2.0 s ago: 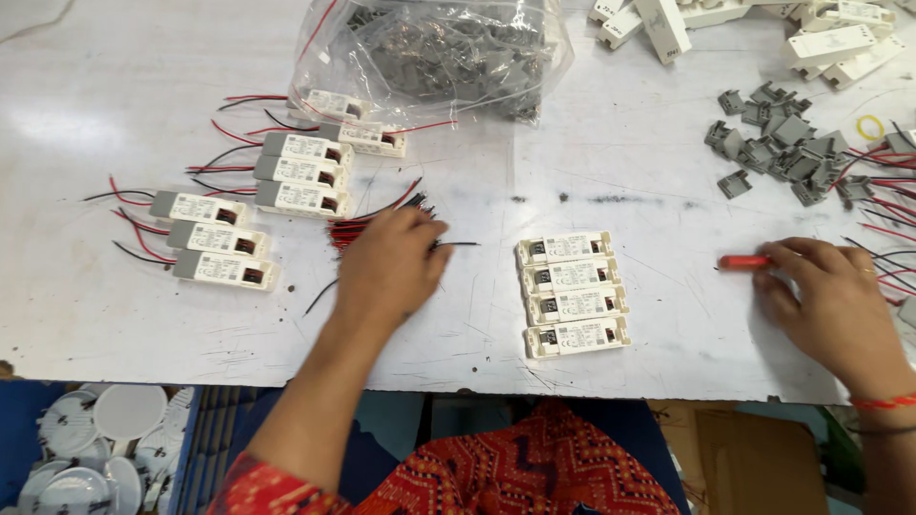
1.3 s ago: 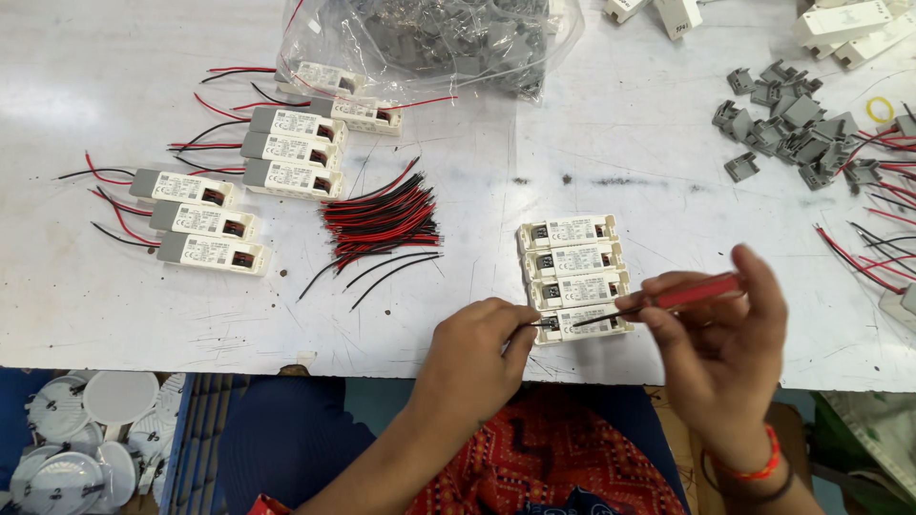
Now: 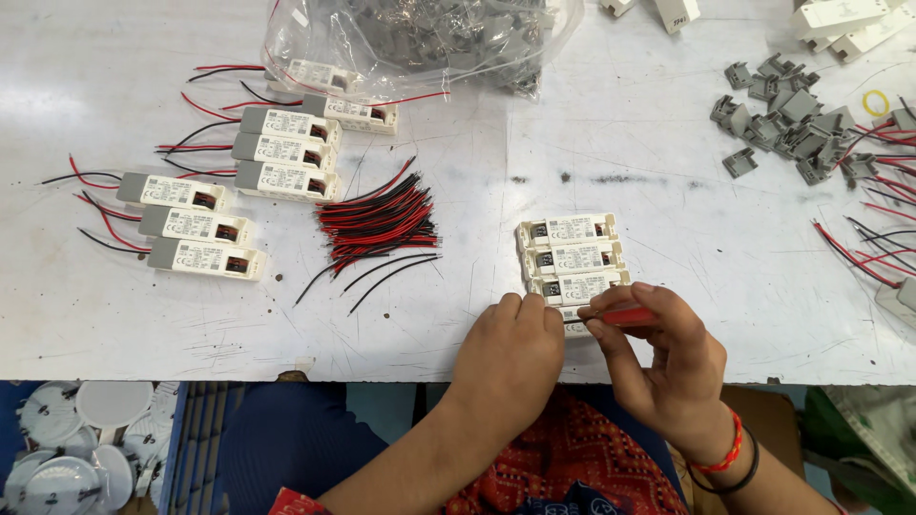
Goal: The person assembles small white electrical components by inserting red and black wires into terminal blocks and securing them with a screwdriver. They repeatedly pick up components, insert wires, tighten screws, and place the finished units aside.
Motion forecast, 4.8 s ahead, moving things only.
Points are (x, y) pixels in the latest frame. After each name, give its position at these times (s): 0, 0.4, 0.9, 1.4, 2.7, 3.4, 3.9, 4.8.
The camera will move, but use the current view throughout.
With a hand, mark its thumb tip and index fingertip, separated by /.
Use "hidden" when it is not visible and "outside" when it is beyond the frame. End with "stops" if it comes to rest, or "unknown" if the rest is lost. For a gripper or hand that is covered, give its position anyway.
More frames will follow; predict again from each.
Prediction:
red-handled screwdriver: (604, 318) (654, 296) (640, 277) (619, 275) (632, 271) (606, 241) (622, 233) (606, 242)
black wire: (382, 265) (404, 256) (497, 254) hidden (509, 294) stops
black wire: (388, 275) (388, 275) (388, 275) (388, 275) (441, 259) hidden hidden hidden
left hand: (541, 347)/(545, 335) (419, 260)/(416, 245) (483, 262)/(489, 252) (536, 296)/(538, 286) (442, 265)/(437, 260) (513, 232)/(515, 229) (529, 263)/(523, 267) (535, 273)/(530, 272)
right hand: (603, 329)/(642, 283) (651, 307)/(713, 248) (638, 287)/(699, 231) (616, 284)/(661, 229) (621, 279)/(677, 227) (604, 247)/(647, 191) (615, 244)/(673, 186) (597, 251)/(636, 201)

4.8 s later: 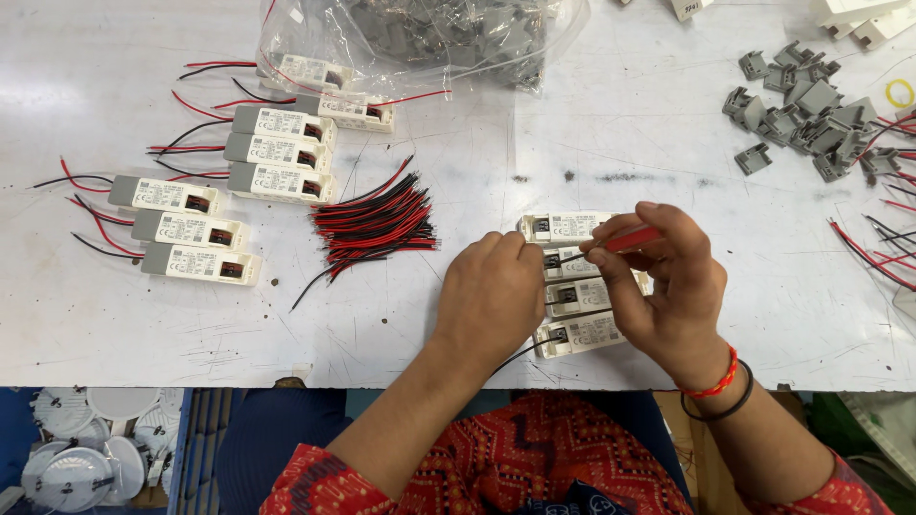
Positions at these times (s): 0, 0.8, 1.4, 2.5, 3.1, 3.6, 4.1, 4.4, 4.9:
red-handled screwdriver: (608, 246) (625, 219) (624, 222) (594, 233) (589, 230) (655, 217) (653, 225) (651, 215) (596, 210)
black wire: hidden (371, 255) (468, 233) hidden hidden (481, 262) stops
red wire: hidden hidden hidden hidden hidden hidden hidden (441, 205) (445, 223)
left hand: (534, 275)/(529, 274) (356, 260)/(356, 257) (480, 235)/(485, 225) (526, 266)/(531, 250) (518, 251)/(523, 249) (390, 211)/(392, 206) (402, 217)/(394, 223) (439, 212)/(437, 211) (523, 246)/(520, 247)
right hand: (599, 254)/(640, 203) (620, 222)/(675, 176) (617, 231)/(677, 183) (585, 240)/(624, 189) (583, 235)/(620, 185) (658, 219)/(722, 171) (655, 225)/(718, 180) (652, 220)/(717, 171) (595, 219)/(639, 158)

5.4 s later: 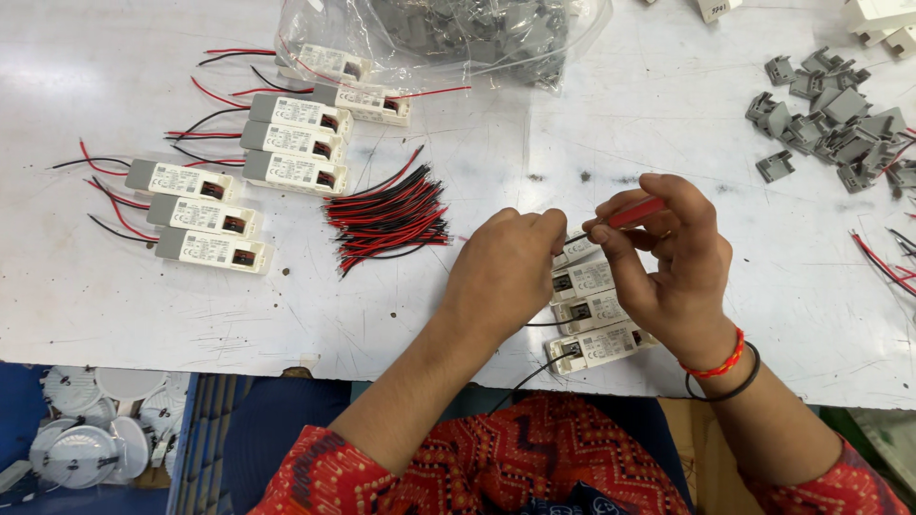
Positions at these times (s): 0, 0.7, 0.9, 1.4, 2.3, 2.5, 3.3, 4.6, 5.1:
red-handled screwdriver: (613, 223) (665, 207) (660, 212) (677, 222) (630, 269) (626, 269) (626, 270) (680, 268) (681, 274)
red wire: (462, 239) (509, 219) stops
red wire: hidden hidden hidden (429, 206) hidden hidden hidden (517, 269) (517, 269)
left hand: (543, 253)/(550, 246) (449, 185)/(455, 179) (384, 205)/(386, 199) (428, 209)/(426, 205) (545, 292)/(529, 289) (546, 288)/(530, 287) (554, 287)/(542, 288) (472, 243)/(484, 244) (421, 233)/(414, 228)
right hand: (601, 227)/(646, 173) (660, 209)/(727, 167) (653, 216)/(715, 177) (672, 228)/(743, 189) (624, 275)/(673, 225) (620, 275)/(668, 224) (616, 275)/(661, 227) (673, 272)/(752, 234) (679, 279)/(757, 245)

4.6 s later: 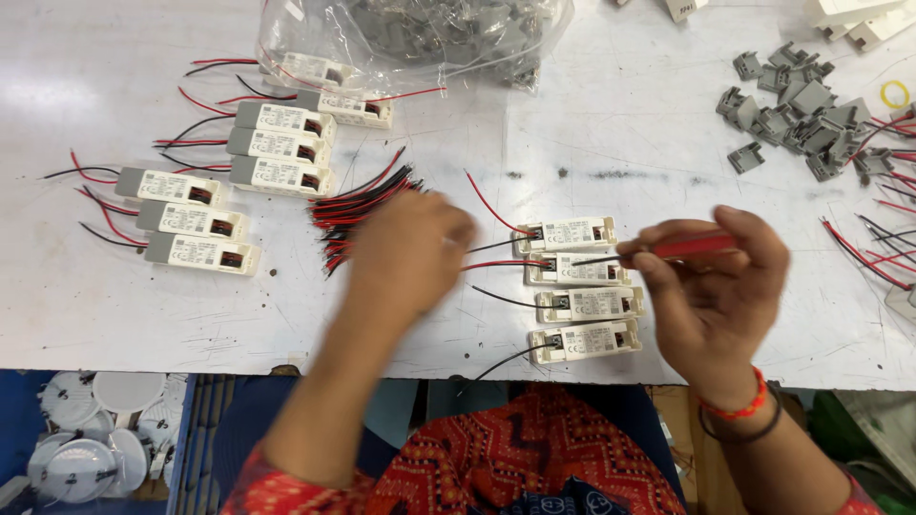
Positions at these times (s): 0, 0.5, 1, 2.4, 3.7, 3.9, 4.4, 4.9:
red-handled screwdriver: (651, 253) (650, 263) (643, 269) (656, 290) (635, 336) (628, 337) (615, 341) (614, 342)
red wire: hidden (408, 223) (467, 252) (511, 281) stops
red wire: hidden hidden hidden (410, 231) (552, 346) (540, 334) (543, 335) (535, 334)
left hand: (455, 239)/(467, 240) (406, 232)/(400, 227) (474, 231)/(468, 228) (407, 229)/(402, 229) (540, 342)/(524, 342) (531, 336)/(514, 337) (534, 341)/(520, 340) (535, 354)/(528, 351)
right hand: (646, 258)/(714, 217) (654, 265)/(722, 228) (644, 276)/(708, 229) (657, 295)/(721, 251) (645, 341)/(704, 294) (634, 344)/(688, 296) (616, 349)/(660, 307) (613, 350)/(653, 310)

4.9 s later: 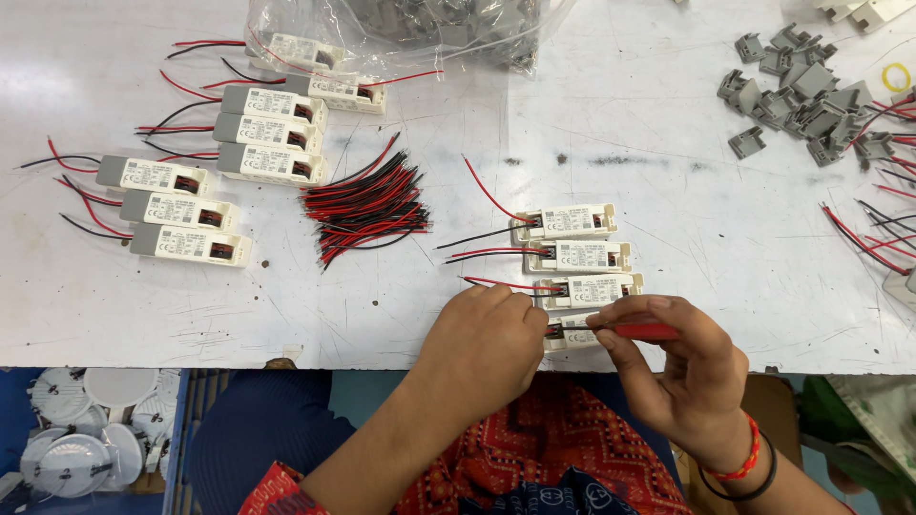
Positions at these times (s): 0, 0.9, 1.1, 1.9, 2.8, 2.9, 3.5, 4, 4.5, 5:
red-handled screwdriver: (615, 329) (780, 218) stops
white LED driver: (580, 330) (580, 330) (580, 330) (580, 330) hidden hidden (597, 312) (592, 312) (594, 317) (601, 311)
red wire: (533, 324) (512, 321) (512, 321) (512, 321) hidden hidden hidden hidden (549, 313) (558, 331)
grey plastic terminal cover: (746, 142) (746, 142) (746, 142) (745, 157) hidden hidden (559, 318) (548, 319) (581, 312) (588, 323)
left hand: (532, 344)/(525, 341) (621, 396)/(608, 386) (633, 404)/(618, 393) (513, 366)/(517, 326) (539, 308)/(527, 316) (538, 308)/(528, 314) (538, 311)/(537, 312) (540, 314)/(542, 311) (558, 342)/(551, 296) (566, 339)/(564, 300)
right hand: (611, 339)/(653, 296) (782, 227)/(796, 224) (780, 160)/(805, 145) (742, 156)/(759, 152) (580, 328)/(557, 307) (581, 342)/(556, 306) (578, 338)/(571, 309) (578, 342)/(570, 313) (576, 337)/(566, 308) (591, 342)/(580, 290)

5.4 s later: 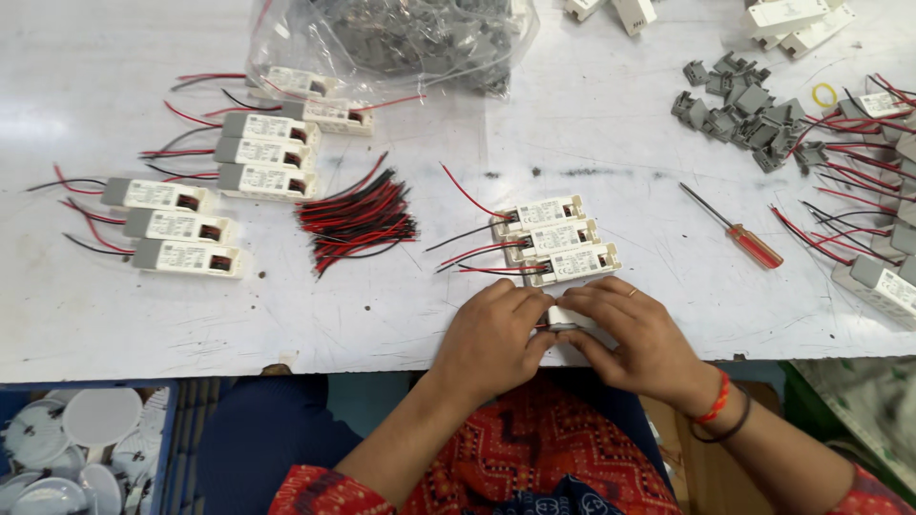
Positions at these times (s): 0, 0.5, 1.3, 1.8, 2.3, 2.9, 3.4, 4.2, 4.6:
white LED driver: (581, 319) (583, 338) (585, 340) (585, 343) (574, 330) (578, 323) (591, 321) (686, 289) outside
black wire: hidden (648, 268) (628, 260) hidden hidden (591, 224) (614, 211) (697, 268) hidden
red wire: (582, 298) (655, 247) (634, 253) (632, 251) (599, 244) (600, 236) (626, 207) (662, 278) (886, 215)
grey plastic terminal cover: (555, 320) (609, 323) (609, 323) (604, 330) hidden hidden hidden (673, 295) outside
left hand: (553, 337)/(551, 299) (593, 367)/(557, 286) (586, 375)/(553, 305) (574, 374)/(545, 314) (584, 369)/(544, 331) (584, 359)/(552, 331) (583, 359)/(558, 316) (585, 360)/(583, 302) (526, 263)/(526, 242)
right hand: (576, 335)/(567, 297) (666, 273)/(605, 291) (683, 231)/(615, 287) (656, 223)/(624, 290) (645, 219)/(582, 280) (649, 205)/(594, 268) (638, 218)/(612, 280) (657, 332)/(668, 289) (894, 274)/outside

